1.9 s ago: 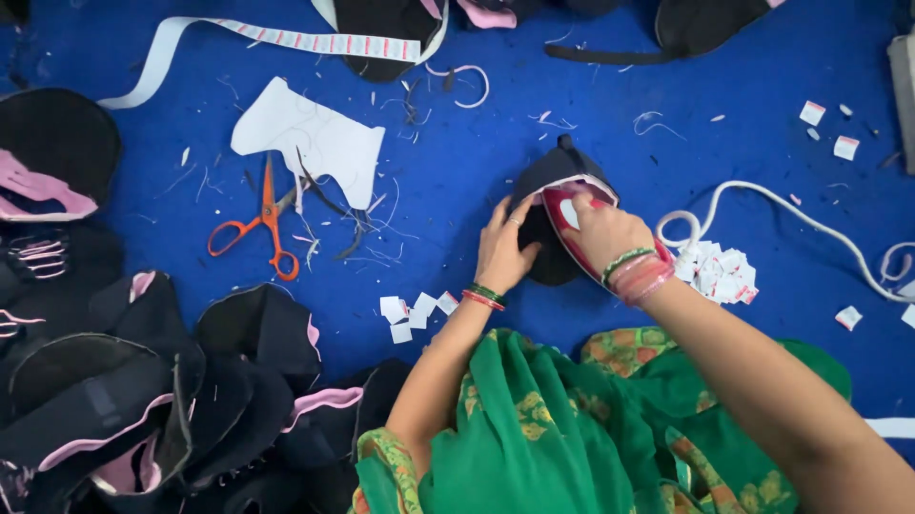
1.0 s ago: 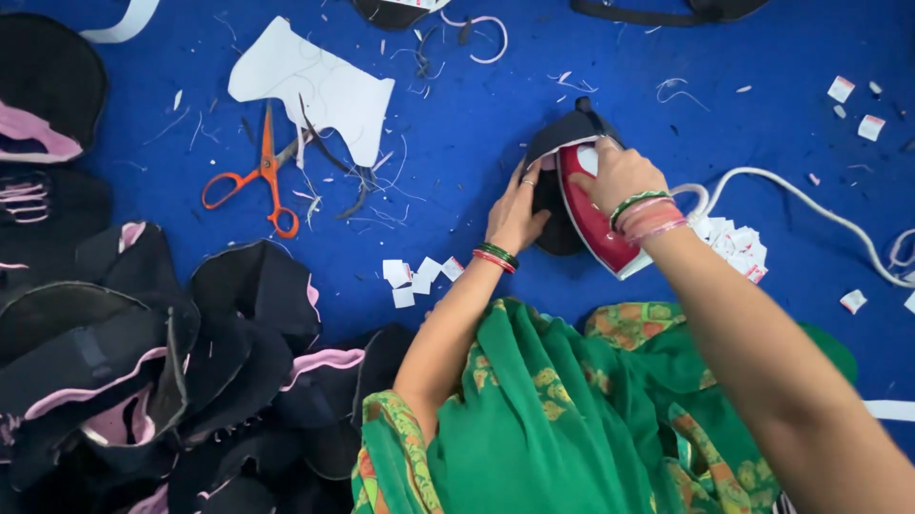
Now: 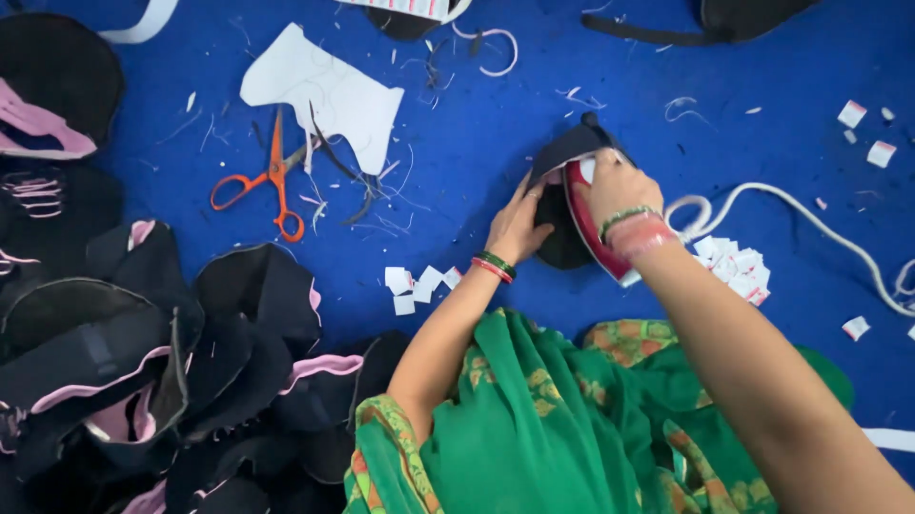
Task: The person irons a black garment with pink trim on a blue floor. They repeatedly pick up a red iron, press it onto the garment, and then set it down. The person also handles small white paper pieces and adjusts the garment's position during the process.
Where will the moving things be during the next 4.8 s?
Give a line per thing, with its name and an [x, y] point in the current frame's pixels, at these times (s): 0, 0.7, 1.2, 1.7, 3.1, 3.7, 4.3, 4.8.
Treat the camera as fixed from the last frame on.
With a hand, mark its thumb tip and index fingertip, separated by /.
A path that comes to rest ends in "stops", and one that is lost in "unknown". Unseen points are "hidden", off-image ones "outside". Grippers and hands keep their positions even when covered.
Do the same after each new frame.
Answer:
red and white iron: [602, 217] [610, 251] [626, 289] [737, 145] [768, 151] stops
black shoe upper with pink lining: [570, 194] [558, 197] [552, 226] hidden hidden hidden hidden hidden
black shoe upper with pink lining: [260, 293] [260, 293] [260, 293] [260, 293] [567, 199] [566, 194] [578, 190] [577, 193]
left hand: [548, 228]/[543, 175] [536, 225]/[530, 165] [529, 232]/[537, 193] [374, 163]/[364, 118] [498, 211]/[509, 198] [415, 189]/[421, 175] [560, 247]/[572, 208] [558, 254]/[571, 211]
right hand: [574, 187]/[603, 169] [572, 200]/[585, 189] [594, 239]/[611, 207] [717, 167]/[753, 163] [606, 198]/[615, 199] [552, 263]/[562, 214] [789, 284]/[798, 281] [773, 298]/[785, 299]

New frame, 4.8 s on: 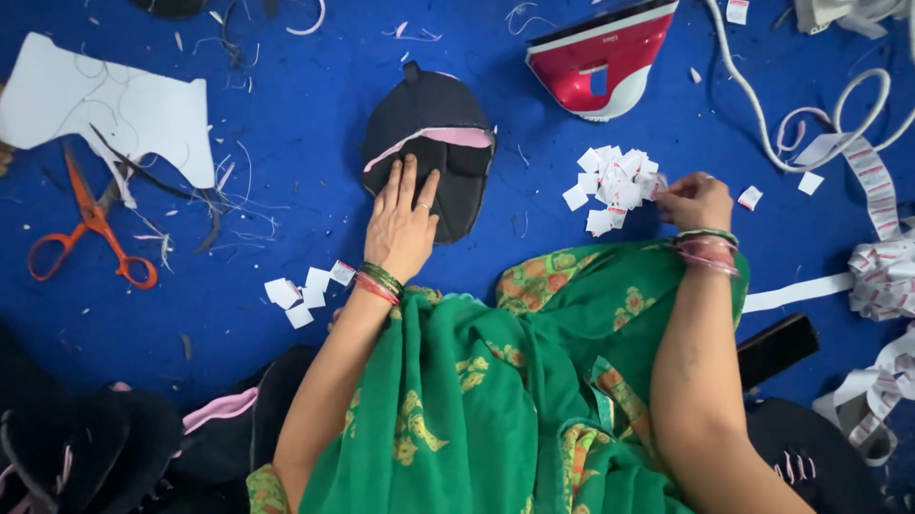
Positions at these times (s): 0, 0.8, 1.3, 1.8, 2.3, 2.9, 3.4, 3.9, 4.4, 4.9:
black shoe upper with pink lining: [427, 153] [433, 151] [433, 151] [420, 140] [422, 144] [421, 150] [421, 150] [421, 131] stops
small white paper label: [658, 186] [519, 219] [403, 168] [413, 121] [414, 116] [412, 132] hidden hidden hidden [411, 109]
left hand: [437, 219]/[434, 170] [521, 223]/[522, 201] [395, 170]/[396, 164] [402, 121]/[394, 107] [410, 118]/[400, 122] [407, 161]/[404, 127] [400, 166]/[405, 123] [401, 146]/[400, 109] stops
right hand: [661, 198]/[672, 196] [539, 214]/[529, 217] [652, 212]/[656, 177] [442, 192]/[434, 122] [442, 194]/[421, 124] [447, 196]/[422, 128] [447, 197]/[422, 126] [448, 176]/[419, 104] [450, 175]/[422, 108] [444, 166]/[442, 118]

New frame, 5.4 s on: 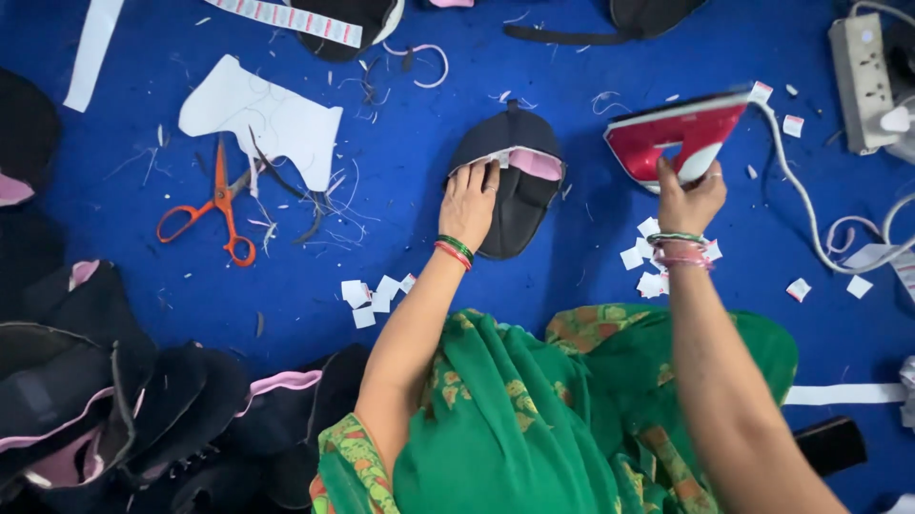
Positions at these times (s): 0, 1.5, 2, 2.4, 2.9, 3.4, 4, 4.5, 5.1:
red and white iron: [678, 140] [504, 214] [534, 234] [559, 252] [595, 276] [593, 238] [690, 137] [699, 156] [699, 156]
black shoe upper with pink lining: [508, 181] [468, 225] [486, 212] [501, 201] [519, 188] [527, 205] [511, 212] stops
small white paper label: [500, 160] hidden hidden hidden [510, 169] [519, 180] [516, 181] [515, 183] [505, 200]
left hand: [486, 189]/[493, 161] [461, 254]/[464, 241] unknown
right hand: [664, 160]/[693, 153] [453, 194]/[447, 161] unknown

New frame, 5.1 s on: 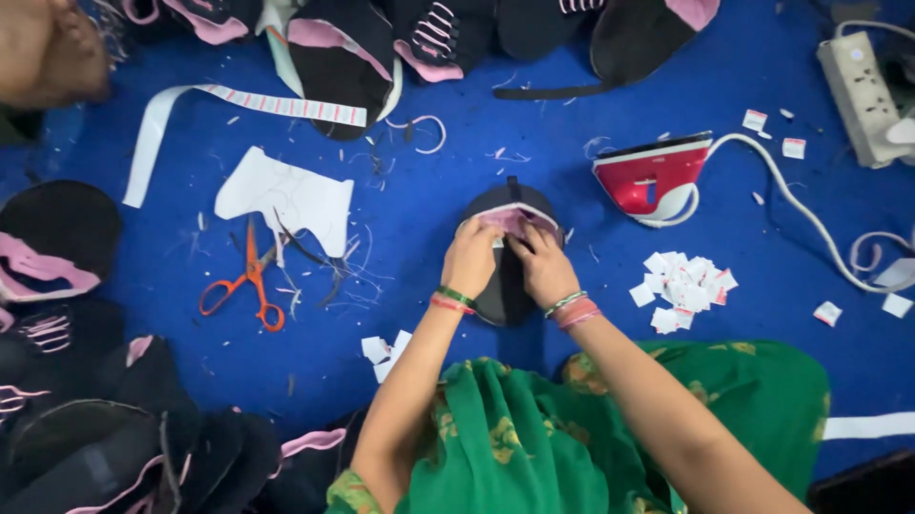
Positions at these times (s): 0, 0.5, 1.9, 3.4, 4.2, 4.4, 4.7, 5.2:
small white paper label: [497, 241] [513, 227] [511, 222] [516, 223] [509, 220] [507, 220] [504, 214] [500, 217]
left hand: [494, 244]/[503, 239] [506, 219]/[510, 219] [499, 251]/[504, 224] [511, 212]/[508, 213] [503, 214]/[503, 211] [496, 250]/[502, 221] stops
right hand: [529, 263]/[511, 237] [533, 266]/[521, 227] [533, 222]/[524, 208] [528, 252]/[525, 232] [522, 252]/[515, 218] [522, 253]/[515, 223] [522, 248]/[517, 218] [578, 252]/[583, 240]

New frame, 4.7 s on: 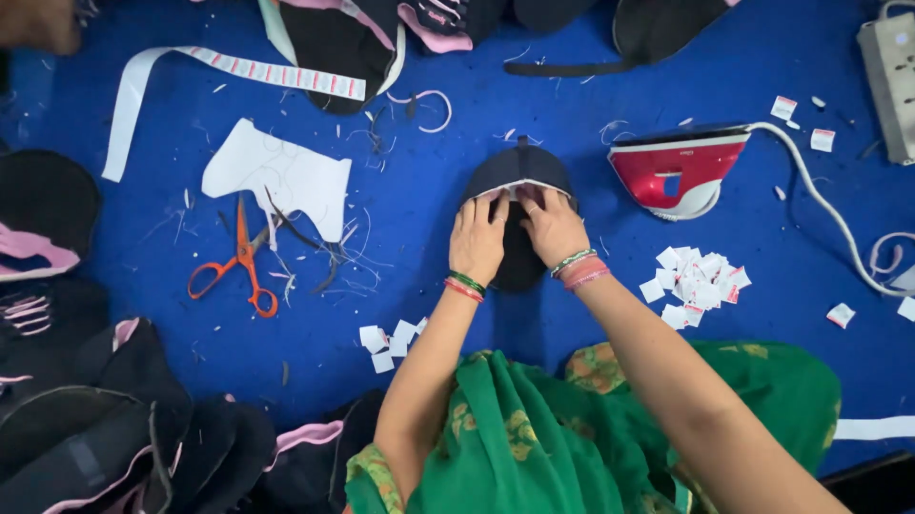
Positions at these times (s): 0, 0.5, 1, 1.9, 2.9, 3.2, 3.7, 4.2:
red and white iron: [676, 174] [676, 174] [663, 159] [568, 244] [567, 283] [548, 261] [572, 261] [552, 250]
black shoe upper with pink lining: [518, 216] [517, 215] [522, 220] [515, 213] [517, 237] [523, 237] [522, 235] [516, 232]
small white paper label: [512, 194] [506, 198] [501, 209] [485, 221] [485, 221] [485, 221] [485, 221] hidden
left hand: [496, 227]/[505, 197] [498, 226]/[504, 197] [502, 224]/[509, 197] [487, 232]/[489, 210] [486, 257]/[482, 209] [493, 263]/[488, 212] stops
right hand: [523, 228]/[519, 197] [582, 234]/[588, 222] [671, 179]/[695, 167] [539, 217]/[556, 186] [540, 259]/[553, 229] [524, 238]/[541, 205] [544, 234]/[563, 206] [524, 224]/[533, 192]

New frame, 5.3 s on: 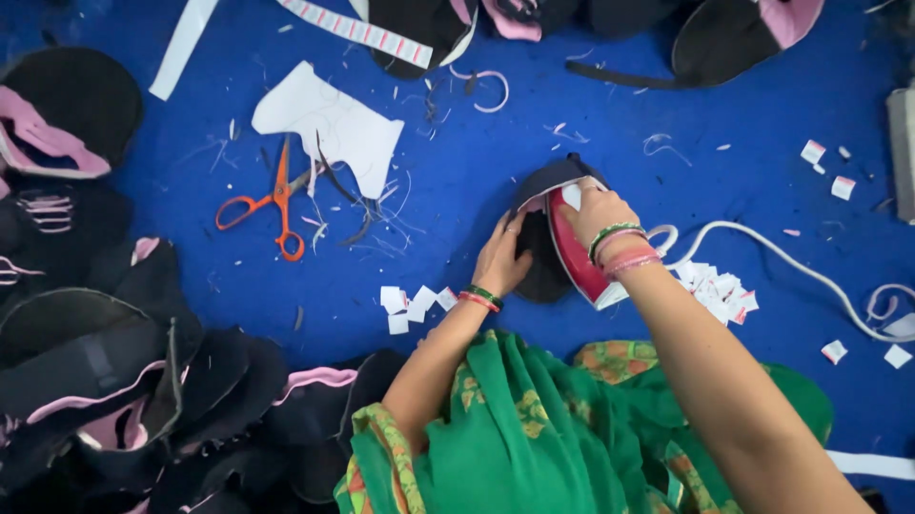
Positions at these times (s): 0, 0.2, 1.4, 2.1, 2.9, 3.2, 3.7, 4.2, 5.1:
red and white iron: [585, 246] [591, 272] [706, 275] [671, 175] [730, 181] stops
black shoe upper with pink lining: [550, 228] [555, 233] [516, 291] hidden hidden hidden hidden hidden hidden
small white paper label: hidden hidden hidden hidden [444, 290] [444, 290] [444, 290] [434, 299] [551, 206]
left hand: [524, 253]/[519, 204] [523, 255]/[519, 202] [491, 261]/[517, 253] [169, 269]/[119, 269] [537, 288]/[555, 271] [526, 238]/[537, 194] [527, 246]/[545, 220] [447, 283]/[442, 274] [547, 204]/[547, 201]
right hand: [562, 210]/[582, 182] [563, 236]/[575, 203] [697, 251]/[712, 246] [690, 213]/[695, 196] [577, 271]/[587, 251] [574, 280]/[590, 257] [548, 278]/[563, 229] [544, 275]/[558, 221] [548, 262]/[554, 218]

